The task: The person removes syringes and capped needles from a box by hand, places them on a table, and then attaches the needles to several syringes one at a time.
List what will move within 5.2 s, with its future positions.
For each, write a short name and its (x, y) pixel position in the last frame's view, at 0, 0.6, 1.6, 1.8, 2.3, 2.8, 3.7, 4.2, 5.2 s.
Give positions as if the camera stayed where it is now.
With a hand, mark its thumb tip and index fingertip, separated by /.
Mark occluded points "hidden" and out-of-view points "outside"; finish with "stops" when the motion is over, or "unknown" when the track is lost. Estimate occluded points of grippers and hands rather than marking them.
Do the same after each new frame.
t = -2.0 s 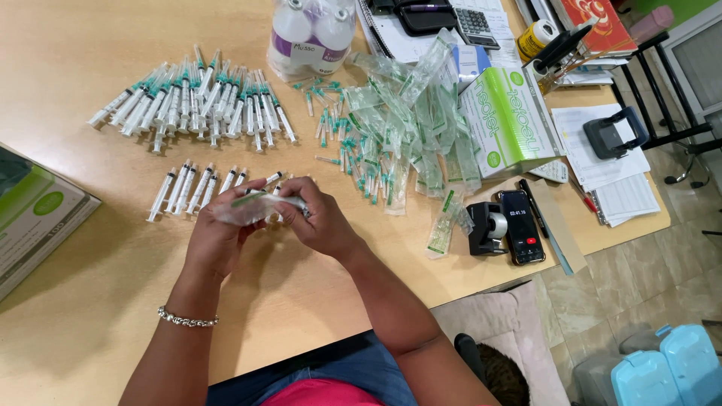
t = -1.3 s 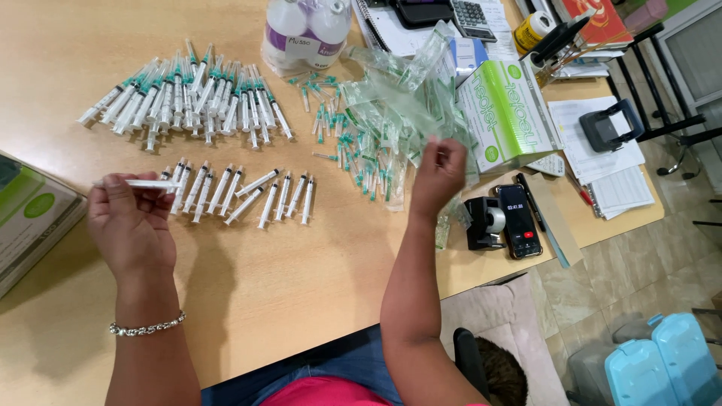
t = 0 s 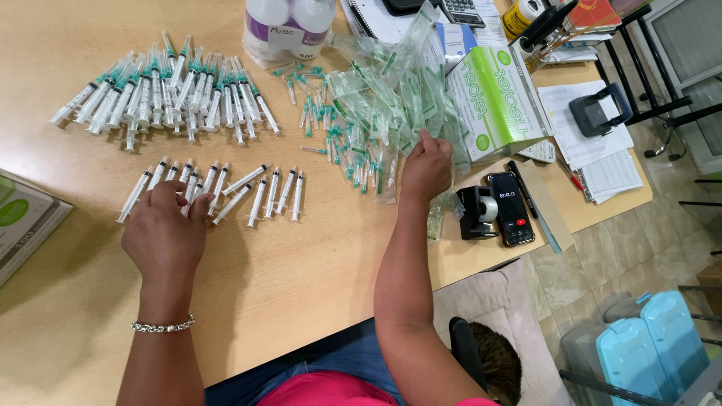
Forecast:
clear plastic syringe: hidden hidden hidden hidden hidden hidden (259, 185) (248, 198) (260, 190)
clear and green syringe wrapper: hidden hidden hidden hidden hidden hidden (268, 183) (257, 194) (271, 183)
left hand: (205, 195)/(180, 191) (206, 196)/(187, 191) outside outside outside unknown
right hand: (423, 141)/(423, 131) (429, 146)/(425, 139) (286, 188)/(271, 188) (288, 183)/(274, 183) (291, 182)/(278, 179) (285, 184)/(275, 182) (294, 175)/(300, 165) (285, 177)/(277, 181) (317, 160)/(326, 152)

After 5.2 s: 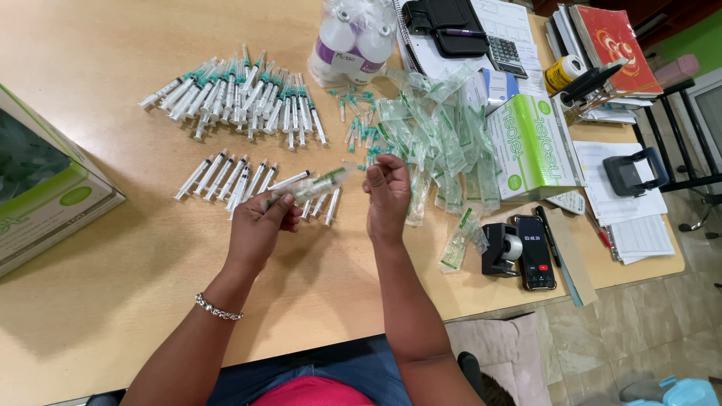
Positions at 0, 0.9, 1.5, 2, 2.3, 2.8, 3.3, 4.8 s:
clear plastic syringe: (307, 189) (306, 216) (309, 218) (302, 213) (301, 211) (296, 206) (312, 202) (268, 192)
clear and green syringe wrapper: (318, 185) (312, 215) (317, 216) (311, 211) (305, 210) (299, 206) (321, 203) (287, 208)
left hand: (290, 196)/(296, 197) (312, 226)/(305, 203) (310, 221)/(304, 229) (290, 222)/(284, 228) (298, 224)/(286, 228) (299, 223)/(282, 230) (261, 192)/(277, 202) (250, 181)/(248, 176)
right hand: (364, 170)/(373, 165) (307, 206)/(304, 202) (320, 212)/(320, 210) (315, 211)/(311, 200) (307, 211)/(306, 202) (305, 207)/(293, 194) (323, 207)/(325, 197) (315, 214)/(315, 210)

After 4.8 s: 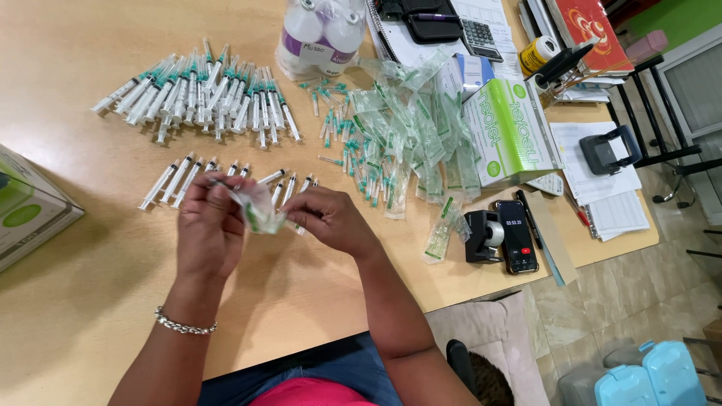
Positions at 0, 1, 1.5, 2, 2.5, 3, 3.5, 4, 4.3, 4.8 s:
clear plastic syringe: (235, 194) (199, 188) (176, 168) (206, 168) (205, 170) (205, 170) (194, 180) stops
clear and green syringe wrapper: (257, 210) (295, 225) (435, 145) (459, 135) (458, 137) (458, 137) hidden hidden hidden hidden
left hand: (215, 183)/(214, 178) (177, 170)/(172, 168) (174, 173)/(175, 149) (202, 175)/(198, 154) (205, 175)/(202, 158) (205, 175)/(200, 157) (270, 199)/(267, 190) (410, 247)/(410, 245) (409, 240)/(407, 238) (398, 236)/(397, 230)
right hand: (286, 214)/(287, 210) (296, 211)/(299, 206) (457, 161)/(484, 155) (458, 158)/(463, 150) (461, 165)/(486, 152) (451, 171)/(454, 156) (462, 163)/(463, 157) (494, 171)/(493, 165) (477, 167)/(476, 163) (432, 180)/(443, 180)

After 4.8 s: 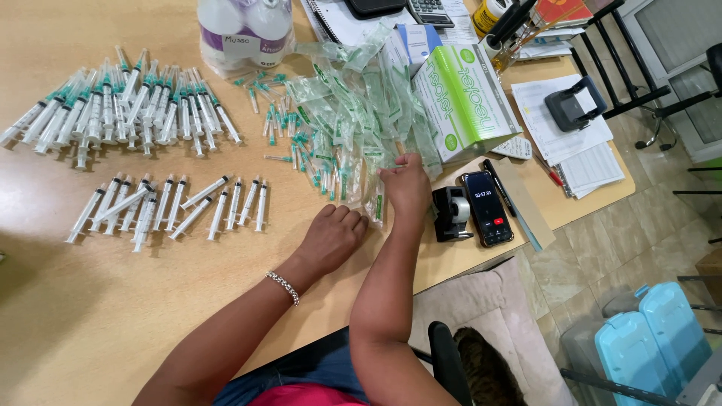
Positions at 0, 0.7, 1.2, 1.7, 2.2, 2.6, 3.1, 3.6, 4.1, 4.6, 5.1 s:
clear and green syringe wrapper: (376, 196) (380, 192) (387, 186) (394, 137) (363, 107) (357, 111) hidden hidden hidden hidden hidden
clear and green syringe wrapper: hidden hidden hidden hidden hidden hidden (371, 147) (380, 181) (371, 214) (410, 196) (410, 196)
left hand: (360, 228)/(358, 223) (371, 219)/(366, 212) (368, 216)/(364, 204) (353, 222)/(353, 211) (219, 270)/(214, 247) (130, 293)/(122, 272) (277, 298)/(276, 281) (282, 310)/(282, 290) (348, 243)/(327, 215) (303, 225)/(299, 214) (302, 233)/(303, 224)
right hand: (385, 166)/(398, 163) (385, 185)/(400, 180) (383, 198)/(397, 192) (409, 132)/(415, 127) (370, 109)/(368, 113) (372, 126)/(367, 124) (374, 162)/(373, 135) (379, 181)/(379, 163) (372, 216)/(402, 186) (432, 152)/(435, 156) (435, 123)/(437, 123)

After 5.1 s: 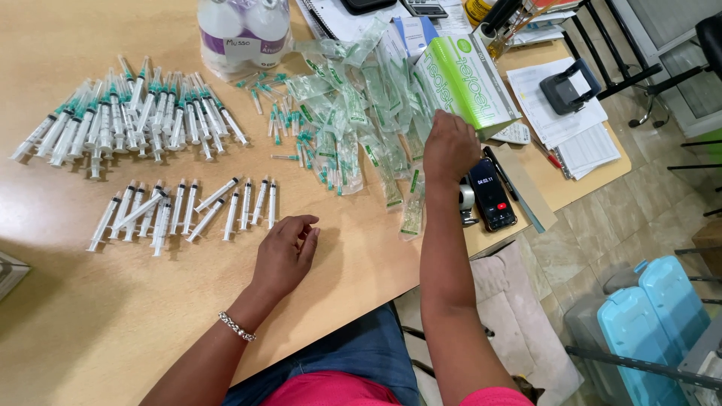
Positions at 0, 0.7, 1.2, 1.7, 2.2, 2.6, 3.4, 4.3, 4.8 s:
large green and white syringe box: (10, 273) (10, 273) (10, 273) outside outside outside outside outside outside
clear plastic syringe: hidden hidden hidden hidden hidden hidden hidden outside (202, 209)
clear and green syringe wrapper: hidden hidden hidden hidden hidden hidden hidden outside (205, 210)
left hand: (314, 229)/(314, 220) (312, 227)/(313, 219) (104, 208)/(82, 189) outside outside outside outside outside (186, 202)/(179, 194)
right hand: (437, 113)/(439, 114) (448, 140)/(451, 123) (341, 158)/(332, 150) (296, 171)/(284, 163) (293, 174)/(282, 168) (156, 239)/(129, 237) outside (176, 211)/(162, 204) (230, 214)/(220, 199)

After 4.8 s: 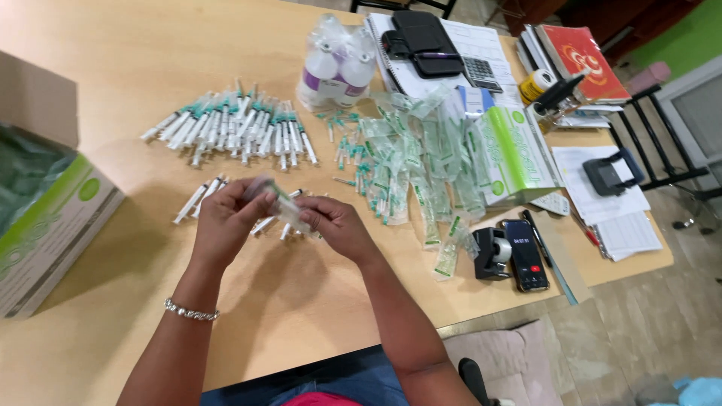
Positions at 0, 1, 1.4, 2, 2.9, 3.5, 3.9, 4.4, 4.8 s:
clear plastic syringe: (280, 204) (287, 224) (284, 218) (287, 214) (191, 193) (195, 203) (207, 194) (259, 206) (279, 203)
clear and green syringe wrapper: (282, 206) (291, 223) (286, 218) (297, 212) (438, 169) (426, 161) (427, 166) hidden hidden
capped needle with teal hub: (344, 182) (344, 182) (344, 182) (344, 182) (344, 182) (344, 182) (344, 182) (341, 182) (310, 190)
left hand: (271, 195)/(266, 188) (281, 230)/(272, 230) (281, 235)/(269, 237) (261, 204)/(278, 205) (171, 182)/(183, 187) (187, 181)/(205, 183) (212, 203)/(216, 177) (254, 212)/(263, 201) (276, 214)/(284, 208)
right hand: (301, 213)/(295, 200) (302, 221)/(297, 211) (304, 220)/(286, 203) (313, 214)/(310, 204) (438, 169)/(441, 168) (436, 170)/(432, 158) (430, 187)/(429, 181) (340, 187)/(335, 174) (315, 183)/(313, 181)

